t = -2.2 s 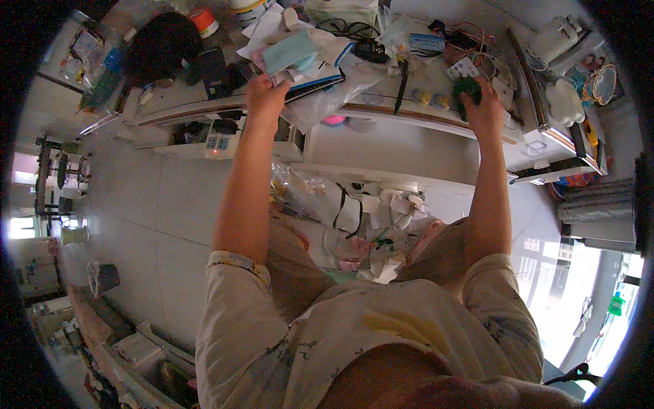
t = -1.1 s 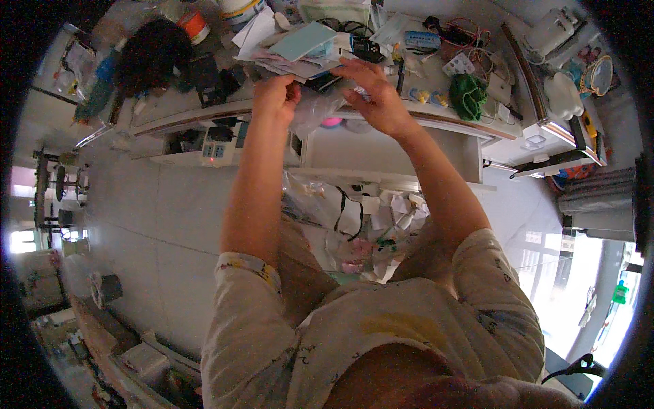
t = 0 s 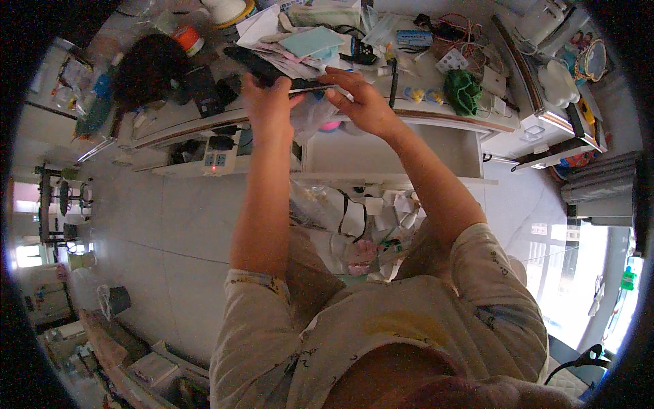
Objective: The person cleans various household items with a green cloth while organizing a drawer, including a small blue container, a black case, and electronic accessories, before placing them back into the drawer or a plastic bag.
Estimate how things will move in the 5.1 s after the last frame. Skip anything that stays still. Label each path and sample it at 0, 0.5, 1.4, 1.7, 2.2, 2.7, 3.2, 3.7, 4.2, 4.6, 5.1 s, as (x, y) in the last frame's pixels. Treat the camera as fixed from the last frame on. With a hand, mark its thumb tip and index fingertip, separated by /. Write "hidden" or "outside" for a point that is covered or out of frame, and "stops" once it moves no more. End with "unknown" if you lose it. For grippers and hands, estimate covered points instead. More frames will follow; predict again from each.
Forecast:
green cloth: (462, 92) (462, 92) (381, 108) (427, 58) (428, 64) (461, 72) (436, 102) (382, 101) (364, 142) (462, 74) (458, 83)
black notebook-like case: (271, 72) (216, 88) (452, 103) (472, 159) (484, 184) (492, 215) (442, 157) (409, 195) (380, 182) (435, 213) (448, 196)
left hand: (289, 80)/(266, 65) (234, 118)/(193, 97) (365, 133)/(349, 83) (387, 156)/(382, 103) (376, 163)/(379, 110) (363, 165)/(368, 108) (374, 121)/(385, 110) (367, 128)/(397, 122) (330, 118)/(358, 105) (338, 127)/(365, 124) (384, 149)/(383, 149)
right hand: (329, 94)/(322, 78) (384, 87)/(383, 70) (401, 120)/(399, 94) (422, 80)/(424, 57) (423, 89)/(424, 67) (460, 87)/(464, 72) (412, 115)/(420, 83) (395, 125)/(384, 103) (384, 163)/(368, 148) (459, 87)/(465, 70) (459, 85)/(463, 71)

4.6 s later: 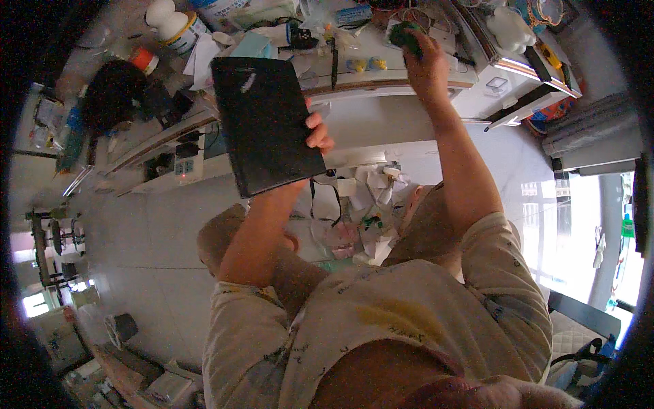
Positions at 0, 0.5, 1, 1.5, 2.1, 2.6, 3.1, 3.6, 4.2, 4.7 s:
green cloth: (406, 38) (404, 47) (418, 54) stops
black notebook-like case: (267, 125) (355, 133) (373, 153) (394, 116) (376, 106) stops
long pale green plastic packet: (323, 12) (323, 12) (323, 12) (323, 12) (323, 12) (323, 12) (323, 12) (323, 12) (323, 7) outside
left hand: (283, 110)/(308, 102) (334, 123)/(336, 125) (326, 146)/(324, 151) (356, 112)/(354, 111) (351, 109)/(353, 110) (350, 117)/(353, 120) (350, 119)/(345, 122) (342, 47)/(334, 50) (323, 28)/(301, 19) (297, 0)/(288, 0)
right hand: (405, 51)/(407, 33) (403, 49)/(406, 35) (452, 66)/(456, 69) (480, 80)/(482, 84) (460, 109)/(459, 97) (431, 148)/(427, 130) (419, 153)/(414, 134) (408, 149)/(404, 132) (396, 154)/(398, 139) (398, 150)/(402, 137)

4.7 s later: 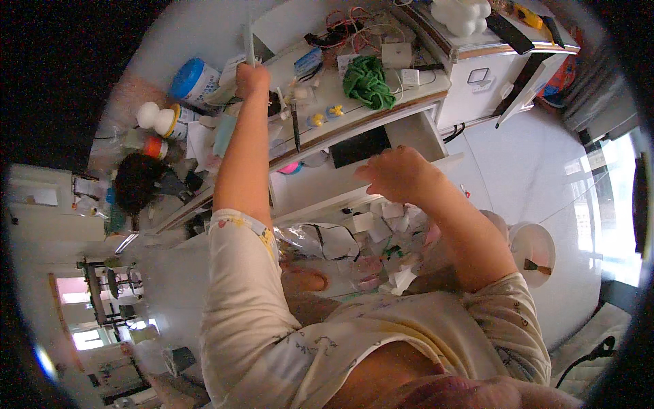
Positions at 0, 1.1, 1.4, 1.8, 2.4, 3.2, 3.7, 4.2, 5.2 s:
long pale green plastic packet: (248, 45) (393, 128) (391, 124) (376, 159) (379, 137) (426, 135) hidden hidden (431, 135)
small blue and clear box: (308, 62) (308, 62) (308, 62) (308, 62) (308, 62) (308, 62) (308, 62) (308, 62) (281, 65)
left hand: (259, 63)/(253, 65) (339, 152)/(372, 145) (364, 160)/(375, 151) (348, 183)/(347, 179) (364, 148)/(361, 148) (418, 142)/(412, 134) (425, 156)/(422, 148) (307, 61)/(302, 54) (292, 70)/(283, 62)
right hand: (374, 190)/(377, 176) (382, 106)/(373, 111) (375, 114)/(370, 119) (467, 65)/(470, 62) (474, 76)/(477, 71) (464, 96)/(466, 87) (420, 121)/(421, 109) (382, 146)/(384, 135) (366, 153)/(366, 127)

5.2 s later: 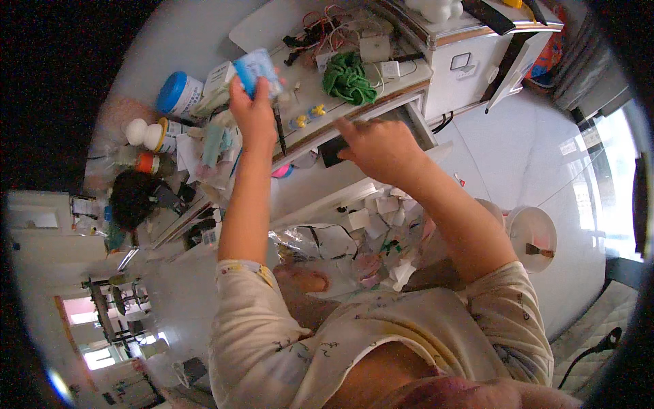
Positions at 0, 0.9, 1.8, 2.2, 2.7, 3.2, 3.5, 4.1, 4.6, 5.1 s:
small blue and clear box: (256, 74) (360, 158) (396, 126) (399, 119) (393, 119) stops
small blue container with yellow ornament: (298, 122) (298, 122) (298, 122) (298, 122) (298, 122) (298, 122) (299, 123) (286, 118) (327, 135) (358, 149)
left hand: (268, 78)/(258, 71) (357, 159)/(358, 159) (393, 120)/(388, 109) (393, 127)/(385, 113) (360, 182)/(359, 174) (349, 212)/(344, 197) (341, 207)/(335, 193) (316, 185)/(312, 174) (274, 175)/(298, 168) (314, 192)/(317, 184)
right hand: (348, 152)/(346, 126) (396, 146)/(397, 133) (389, 214)/(383, 206) (390, 210)/(384, 194) (366, 179)/(359, 164) (316, 124)/(301, 112) (311, 123)/(299, 110) (307, 118)/(288, 111) (306, 189)/(287, 181) (358, 155)/(356, 142)

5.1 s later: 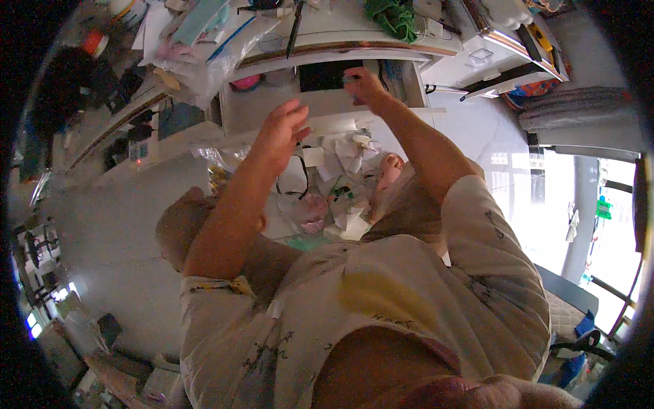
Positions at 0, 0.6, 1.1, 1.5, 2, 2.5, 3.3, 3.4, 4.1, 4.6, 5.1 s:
small blue container with yellow ornament: (349, 82) (382, 87) (382, 82) (385, 67) hidden hidden hidden hidden hidden hidden (299, 112)
left hand: (301, 108)/(299, 102) (316, 121)/(314, 111) (325, 121)/(324, 113) (325, 127)/(319, 119) (324, 132)/(316, 120) (327, 137)/(320, 121) (329, 141)/(325, 121) (328, 141)/(325, 121) (323, 146)/(317, 126) (329, 132)/(317, 110) (301, 109)/(301, 90)
right hand: (344, 88)/(344, 76) (373, 82)/(371, 74) (382, 74)/(378, 64) (375, 69)/(379, 55) (360, 76)/(358, 71) (363, 54)/(362, 53) (356, 77)/(367, 65) (359, 79)/(367, 67) (373, 86)/(373, 69) (360, 97)/(355, 75) (322, 118)/(314, 89)

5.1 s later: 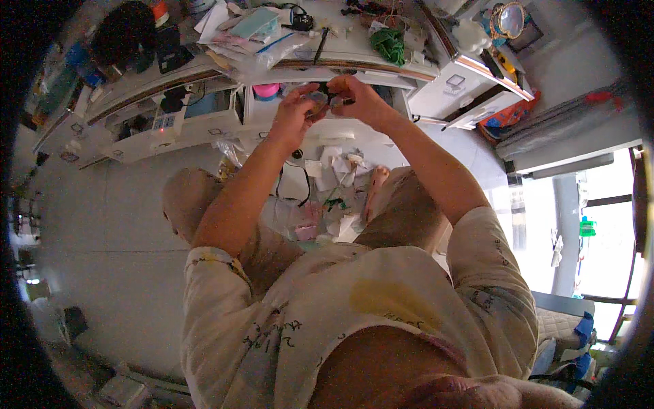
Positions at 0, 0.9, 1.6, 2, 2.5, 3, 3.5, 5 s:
green cloth: (388, 45) (382, 44) (343, 67) (329, 91) (355, 79) (341, 86) (337, 87) (358, 66)
small blue container with yellow ornament: (319, 100) (320, 75) (316, 71) (324, 74) (334, 77) (325, 76) (317, 84) hidden
left hand: (318, 103)/(318, 92) (323, 78)/(322, 72) (316, 70)/(315, 65) (324, 87)/(324, 84) (334, 82)/(332, 67) (326, 82)/(322, 68) (311, 74)/(323, 77) (360, 102)/(360, 102)
right hand: (334, 110)/(330, 89) (384, 50)/(391, 38) (354, 61)/(356, 51) (331, 84)/(335, 71) (361, 65)/(351, 60) (336, 77)/(338, 66) (333, 74)/(337, 67) (359, 59)/(365, 53)

